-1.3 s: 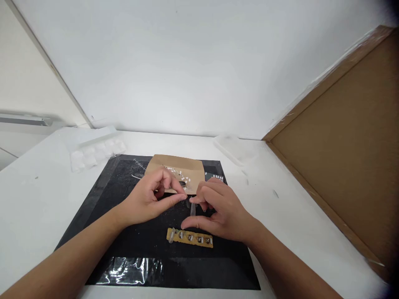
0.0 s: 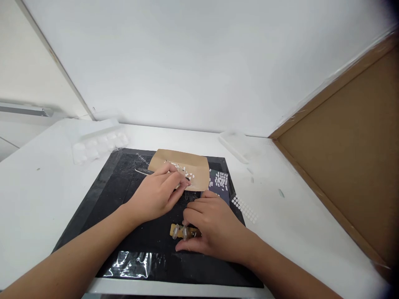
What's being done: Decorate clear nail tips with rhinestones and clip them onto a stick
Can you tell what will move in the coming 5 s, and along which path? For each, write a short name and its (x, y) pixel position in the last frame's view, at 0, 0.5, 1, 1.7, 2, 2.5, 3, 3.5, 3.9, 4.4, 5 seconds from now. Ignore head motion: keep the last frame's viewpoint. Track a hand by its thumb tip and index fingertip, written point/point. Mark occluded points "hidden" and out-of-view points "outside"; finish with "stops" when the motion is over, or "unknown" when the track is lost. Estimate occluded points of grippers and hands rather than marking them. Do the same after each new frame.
left hand: (184, 186)/(186, 185) (184, 188)/(187, 188) (185, 188)/(186, 188) (185, 189)/(185, 188) (185, 189)/(186, 188) (184, 188)/(187, 187) (165, 164)/(161, 156) (169, 169)/(165, 157) (169, 169)/(165, 156) (169, 169)/(166, 157) (169, 170)/(170, 162)
right hand: (175, 252)/(190, 226) (176, 253)/(189, 226) (177, 254)/(189, 226) (185, 237)/(187, 235) (183, 236)/(185, 236) (184, 242)/(183, 232) (194, 202)/(180, 205) (177, 205)/(177, 200) (171, 209)/(171, 200) (175, 210)/(176, 202) (177, 210)/(182, 204)

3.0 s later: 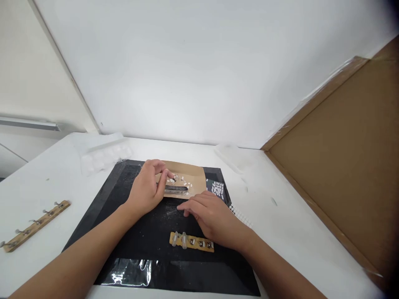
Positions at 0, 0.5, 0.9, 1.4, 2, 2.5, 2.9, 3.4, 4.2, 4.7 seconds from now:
left hand: (166, 174)/(163, 167) (170, 178)/(167, 168) (170, 179)/(167, 167) (170, 179)/(168, 167) (170, 179)/(171, 173) (170, 179)/(172, 176) stops
right hand: (193, 210)/(180, 212) (178, 212)/(177, 208) (171, 217)/(172, 209) (175, 218)/(176, 210) (177, 217)/(182, 212) (178, 221)/(170, 217) (183, 223)/(181, 216) (196, 214)/(192, 218) (197, 227)/(200, 223) (198, 225)/(190, 222)

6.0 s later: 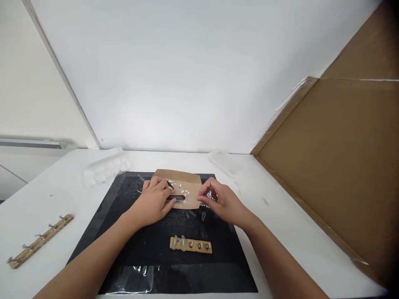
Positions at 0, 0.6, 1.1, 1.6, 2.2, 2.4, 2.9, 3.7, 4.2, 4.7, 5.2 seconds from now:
grey nail file: (163, 196) (163, 198) (164, 198) (162, 193) (169, 197) (170, 198) (179, 198) (180, 194) (181, 193) stops
clear nail tip: (199, 199) (201, 192) (198, 190) (196, 188) (190, 193) (190, 194) (192, 191) (185, 195) (184, 195) (184, 195) (185, 191)
left hand: (175, 199)/(176, 195) (174, 200)/(176, 195) (174, 201)/(177, 197) (173, 193)/(173, 194) (179, 194)/(180, 193) (182, 196)/(181, 198) (183, 202)/(183, 193) (181, 197)/(181, 192) stops
right hand: (199, 196)/(203, 195) (203, 190)/(199, 182) (202, 190)/(197, 191) (202, 189)/(193, 188) (194, 194)/(193, 197) (193, 194)/(193, 197) (195, 190)/(196, 195) (189, 192)/(192, 200) stops

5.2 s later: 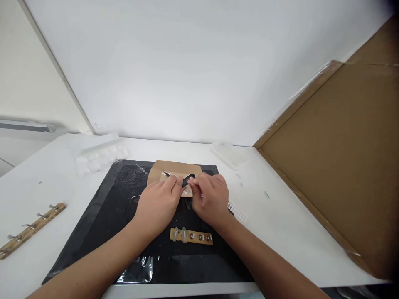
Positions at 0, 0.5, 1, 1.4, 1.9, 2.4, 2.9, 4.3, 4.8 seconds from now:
grey nail file: (184, 182) (184, 182) (184, 182) (180, 180) (187, 186) (186, 186) (185, 186) (168, 170) (167, 168)
clear nail tip: (188, 183) (189, 181) (193, 178) (203, 177) (198, 181) (193, 185) (190, 187) (194, 230) (192, 234)
left hand: (181, 188)/(181, 181) (182, 187)/(180, 182) (185, 189)/(182, 179) (180, 183)/(182, 179) (189, 185)/(187, 205) (188, 185)/(185, 203) (187, 184)/(181, 203) (169, 172)/(168, 179) (168, 172)/(170, 175)
right hand: (192, 180)/(195, 190) (191, 179)/(194, 188) (195, 178)/(197, 186) (204, 179)/(204, 181) (201, 181)/(202, 186) (197, 183)/(199, 191) (195, 184)/(196, 191) (193, 243)/(205, 232) (192, 253)/(200, 240)

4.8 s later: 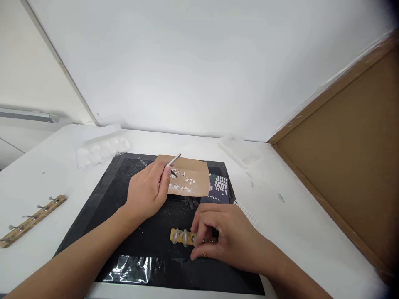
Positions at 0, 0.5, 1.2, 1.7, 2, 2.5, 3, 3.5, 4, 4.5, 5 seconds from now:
grey nail file: (169, 164) (170, 166) (173, 169) (172, 168) (173, 168) (173, 169) (171, 169) (172, 168) (172, 170) (174, 172) (182, 178)
clear nail tip: (250, 175) (250, 175) (250, 175) (250, 175) (250, 175) (250, 175) (251, 174) (252, 172) (256, 169) (230, 177) (212, 190)
left hand: (169, 169)/(172, 172) (171, 170)/(172, 171) (173, 173)/(174, 175) (173, 173)/(175, 175) (172, 173)/(175, 173) (172, 173)/(175, 174) (173, 173)/(174, 173) (172, 174)/(175, 172) (173, 175)/(176, 173) (174, 176)/(177, 175) (181, 191)/(191, 181)
right hand: (193, 259)/(202, 246) (192, 261)/(201, 246) (192, 262)/(197, 242) (194, 242)/(197, 237) (193, 237)/(198, 238) (191, 243)/(198, 235) (265, 165)/(253, 164) (251, 172)/(252, 173) (255, 168)/(255, 170) (230, 171)/(225, 172) (214, 185)/(214, 182)

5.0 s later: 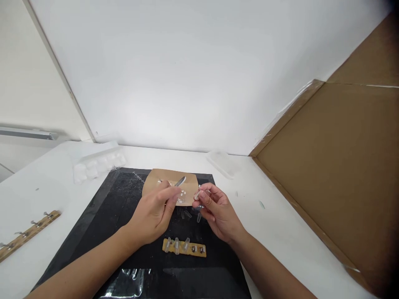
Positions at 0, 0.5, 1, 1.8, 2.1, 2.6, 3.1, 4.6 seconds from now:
grey nail file: (173, 188) (174, 197) (172, 193) (173, 190) (174, 195) (174, 201) hidden (181, 200)
clear nail tip: (198, 196) (191, 206) (192, 207) (190, 207) (190, 209) (188, 206) (198, 195) (190, 197)
left hand: (173, 199)/(181, 190) (183, 215)/(190, 205) (183, 209)/(188, 206) (185, 206)/(186, 209) (182, 208)/(187, 205) (181, 209)/(184, 205) unknown
right hand: (199, 193)/(201, 191) (193, 206)/(197, 202) (194, 208)/(196, 208) (192, 206)/(188, 205) (191, 213)/(192, 212) (190, 210)/(188, 204) (202, 197)/(200, 198) (194, 199)/(196, 207)

